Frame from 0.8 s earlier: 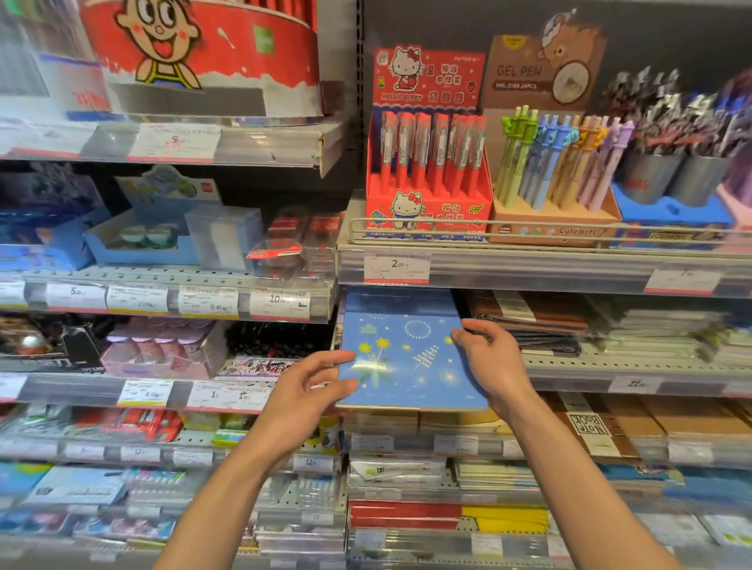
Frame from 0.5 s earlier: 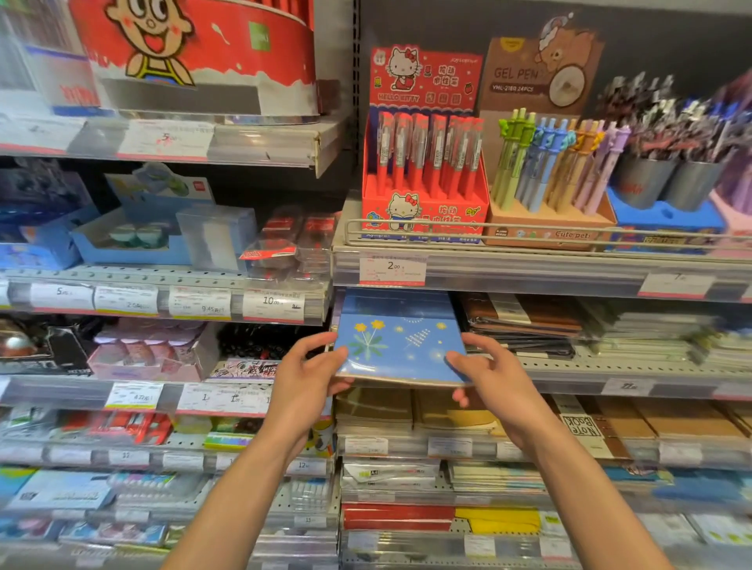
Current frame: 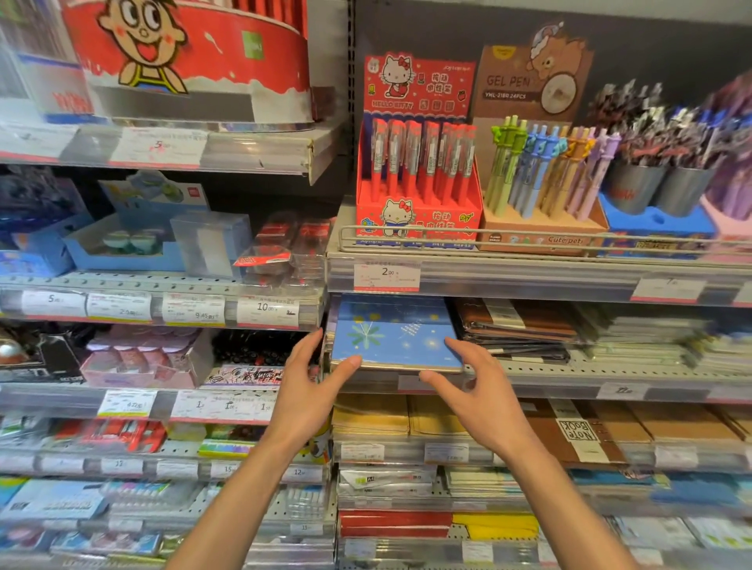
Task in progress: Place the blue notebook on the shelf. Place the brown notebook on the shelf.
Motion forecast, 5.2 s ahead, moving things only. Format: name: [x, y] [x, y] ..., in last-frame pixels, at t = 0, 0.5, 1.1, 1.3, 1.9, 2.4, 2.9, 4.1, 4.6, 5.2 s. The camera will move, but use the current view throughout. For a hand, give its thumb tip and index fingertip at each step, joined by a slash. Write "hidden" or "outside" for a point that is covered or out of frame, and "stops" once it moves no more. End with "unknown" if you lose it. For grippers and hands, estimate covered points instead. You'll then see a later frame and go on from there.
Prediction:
blue patterned notebook: [394, 330] [382, 316] stops
brown notebook with paper band: [572, 433] [572, 433] [572, 433] [572, 433] [572, 433] [572, 433] [572, 433] [594, 445] [604, 458] [612, 467]
left hand: [357, 357]/[325, 323] [354, 334]/[336, 311] [350, 327]/[327, 317] [350, 327]/[328, 319] [346, 331]/[330, 325] [336, 414]/[321, 394] [415, 464]/[408, 448] [548, 454]/[526, 449] [552, 449]/[543, 447] [556, 456]/[551, 461]
right hand: [427, 369]/[446, 335] [416, 341]/[429, 316] [417, 333]/[427, 311] [417, 333]/[428, 312] [417, 335]/[430, 311] [430, 424]/[452, 395] [543, 471]/[547, 461] [637, 467]/[629, 454] [639, 476]/[632, 472] [636, 459]/[634, 465]

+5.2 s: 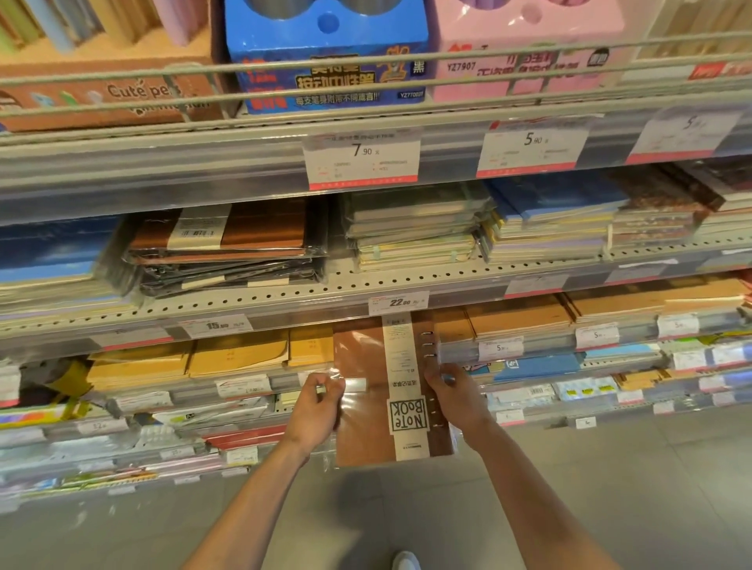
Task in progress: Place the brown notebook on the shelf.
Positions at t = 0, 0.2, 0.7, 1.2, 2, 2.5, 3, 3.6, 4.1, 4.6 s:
brown notebook with paper band: [390, 387] [388, 401] [319, 483] [187, 435] [207, 310] [189, 286] [208, 274] [194, 242] [210, 224] [219, 225]
left hand: [342, 379]/[340, 384] [341, 392]/[339, 391] [257, 458]/[260, 456] [88, 418]/[104, 408] [53, 308]/[85, 286] [87, 324]/[74, 268] [99, 325]/[85, 272] [95, 285]/[73, 229] [139, 256]/[112, 216] [159, 255]/[135, 218]
right hand: [430, 368]/[427, 375] [432, 385]/[431, 387] [373, 496]/[381, 488] [237, 448]/[246, 435] [264, 278]/[273, 293] [246, 311]/[268, 298] [280, 320]/[310, 284] [261, 268]/[311, 236] [265, 244]/[294, 203] [249, 254]/[291, 205]

